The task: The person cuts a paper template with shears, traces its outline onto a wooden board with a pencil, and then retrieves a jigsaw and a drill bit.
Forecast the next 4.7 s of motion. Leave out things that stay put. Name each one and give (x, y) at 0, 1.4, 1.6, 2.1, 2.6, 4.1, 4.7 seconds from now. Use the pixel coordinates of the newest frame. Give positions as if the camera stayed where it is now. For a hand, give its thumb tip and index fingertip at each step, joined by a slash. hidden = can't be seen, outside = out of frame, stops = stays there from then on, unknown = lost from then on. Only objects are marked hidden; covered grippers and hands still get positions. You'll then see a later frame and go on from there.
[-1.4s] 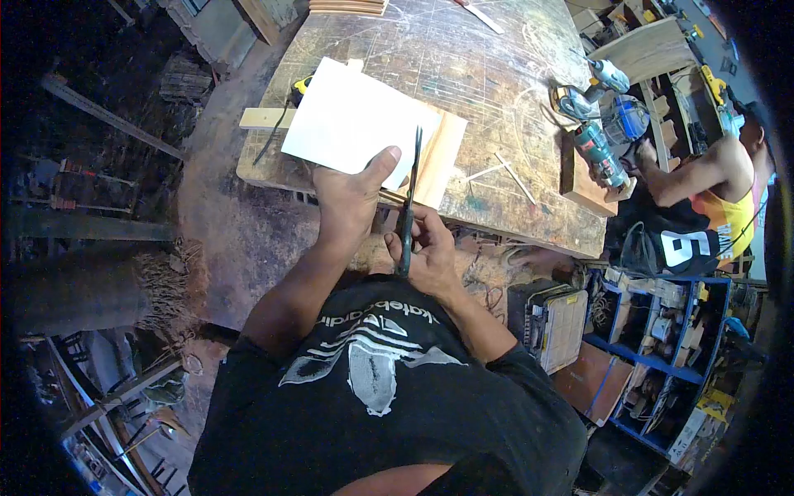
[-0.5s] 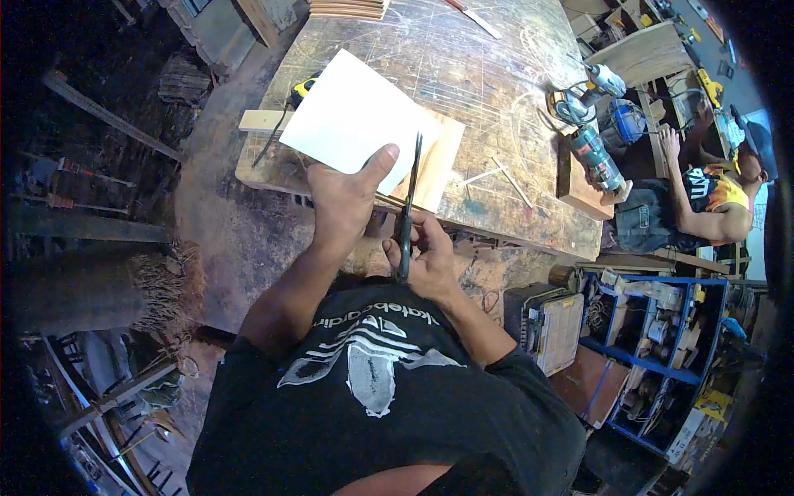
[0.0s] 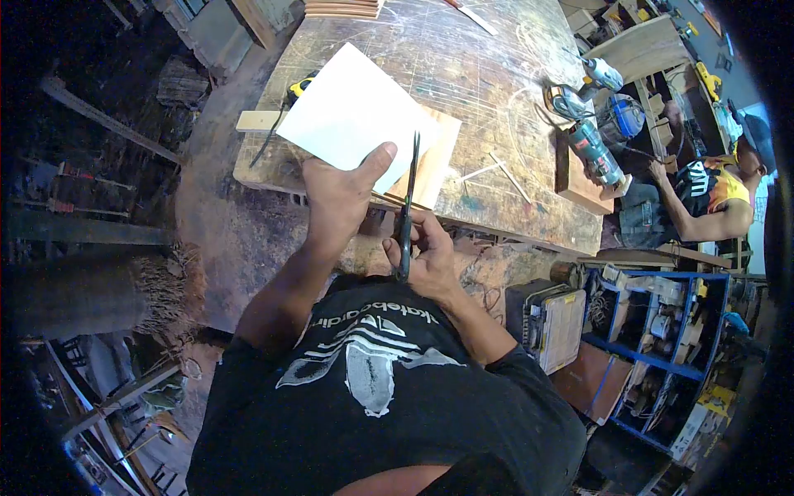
white paper template: (354, 114) (364, 108) (368, 110) (379, 112) (391, 115) (396, 118) (398, 119)
green and black handled shears: (408, 207) (413, 204) (415, 205) (420, 207) (426, 206) (428, 199) (429, 198)
left hand: (391, 143)/(380, 133) (397, 146)/(389, 134) (400, 149)/(392, 136) (409, 156)/(399, 139) (416, 160)/(405, 137) (412, 163)/(401, 144) (411, 164)/(400, 147)
right hand: (384, 243)/(396, 220) (384, 245)/(397, 217) (385, 245)/(401, 215) (391, 246)/(406, 218) (395, 245)/(411, 218) (396, 239)/(412, 211) (397, 238)/(414, 210)

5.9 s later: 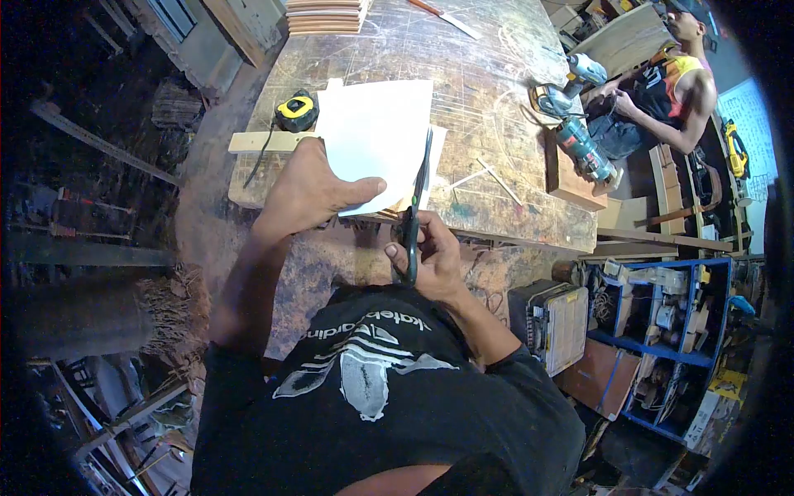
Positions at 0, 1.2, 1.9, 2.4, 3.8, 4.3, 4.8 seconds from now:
white paper template: (373, 143) (382, 145) (365, 139) (407, 160) (356, 166) (372, 167) (388, 163)
green and black handled shears: (414, 207) (420, 204) (477, 178) (510, 173) (513, 182) stops
left hand: (381, 183)/(367, 166) (381, 185)/(367, 170) (376, 174)/(368, 152) (409, 169)/(407, 157) (352, 165)/(359, 168) (357, 176)/(372, 167) (372, 182)/(388, 165)
right hand: (385, 249)/(400, 223) (388, 244)/(404, 215) (453, 200)/(469, 177) (506, 188)/(510, 181) (348, 182)/(360, 171) (378, 172)/(383, 166) (390, 172)/(389, 166)

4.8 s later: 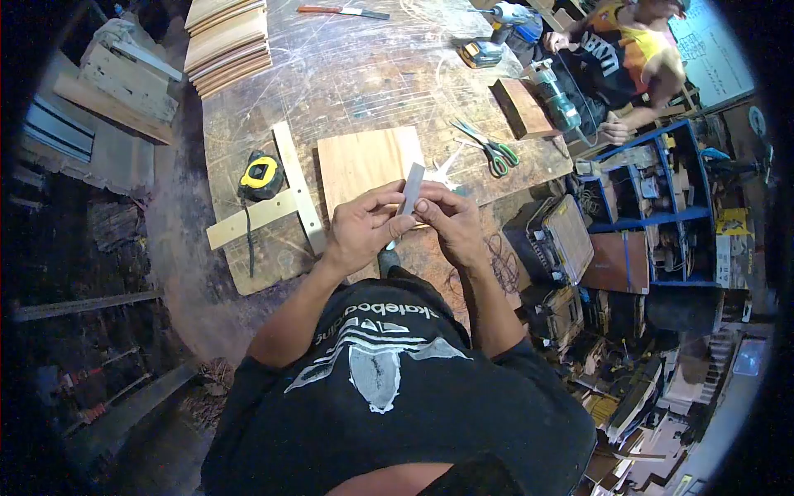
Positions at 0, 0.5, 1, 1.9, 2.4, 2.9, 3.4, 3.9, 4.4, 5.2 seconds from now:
white paper template: (409, 196) (418, 193) (410, 196) (375, 189) (376, 192) stops
left hand: (408, 222)/(408, 197) (416, 216)/(416, 191) (404, 197)/(403, 189) (332, 185)/(321, 190) (334, 192)/(323, 196) (335, 195)/(323, 201) (334, 195)/(323, 201) (330, 198)/(318, 192) (332, 200)/(320, 191) (386, 232)/(383, 211)
right hand: (417, 205)/(408, 197) (425, 200)/(416, 190) (426, 197)/(421, 193) (420, 177)/(425, 167) (424, 176)/(429, 164) (424, 182)/(431, 174) (426, 184)/(430, 173) (423, 188)/(427, 182) stops

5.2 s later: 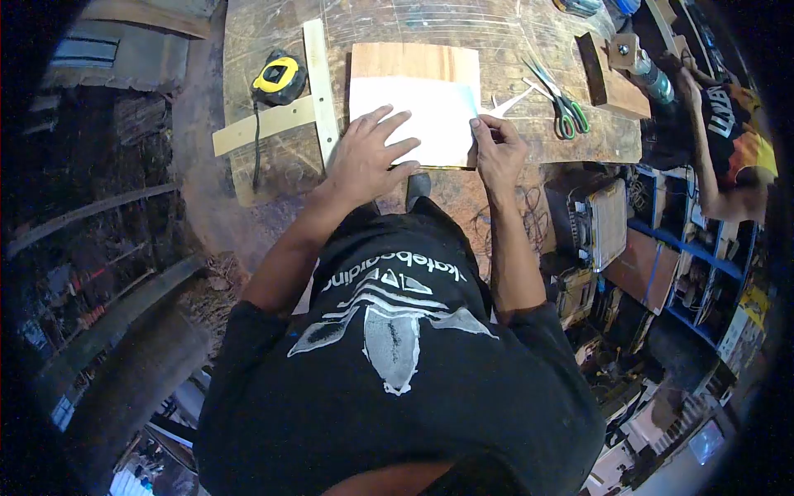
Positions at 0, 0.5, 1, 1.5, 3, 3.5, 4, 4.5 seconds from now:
left hand: (414, 168)/(416, 142) (404, 171)/(417, 138) (402, 169)/(416, 135) (404, 159)/(408, 135) (404, 148)/(420, 98) (404, 148)/(421, 98) (406, 149)/(421, 98) (415, 153)/(423, 98)
right hand: (476, 120)/(480, 119) (477, 118)/(478, 120) (478, 115)/(479, 120) (472, 114)/(478, 118) (463, 123)/(477, 117) (462, 125)/(477, 119) (463, 123)/(476, 120) (465, 141)/(489, 109)

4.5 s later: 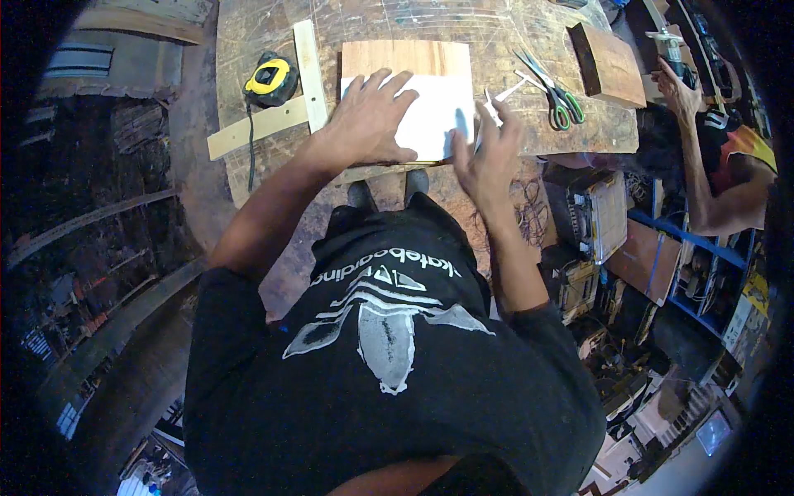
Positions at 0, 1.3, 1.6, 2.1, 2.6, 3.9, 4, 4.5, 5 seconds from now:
left hand: (408, 149)/(414, 93) (391, 147)/(394, 85) (323, 99)/(308, 73) (344, 100)/(339, 85) (343, 99)/(338, 86) (397, 157)/(399, 135) (397, 158)/(398, 136) (393, 155)/(403, 111) (415, 156)/(413, 103)
right hand: (458, 134)/(480, 102) (372, 142)/(409, 89) (371, 144)/(406, 92) (370, 141)/(407, 91) (372, 141)/(410, 92) (408, 137)/(409, 96) (409, 136)/(411, 95) (422, 145)/(421, 97) (436, 148)/(425, 102)

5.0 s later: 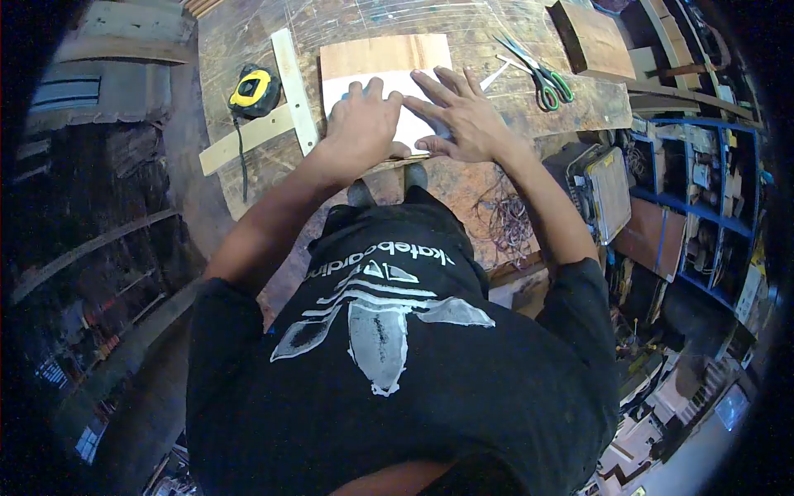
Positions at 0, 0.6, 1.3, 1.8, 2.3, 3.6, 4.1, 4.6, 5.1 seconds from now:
left hand: (401, 151)/(394, 98) (398, 148)/(421, 92) (394, 137)/(445, 91) (397, 140)/(450, 92) (427, 120)/(431, 97) (396, 144)/(450, 88) (393, 135)/(447, 92) (395, 142)/(448, 91) (394, 145)/(447, 93)
right hand: (422, 141)/(406, 97) (442, 142)/(441, 73) (445, 135)/(461, 61) (476, 123)/(478, 100) (449, 126)/(451, 99) outside (516, 94)/(519, 81) (523, 73)/(521, 61) (519, 74)/(523, 64)

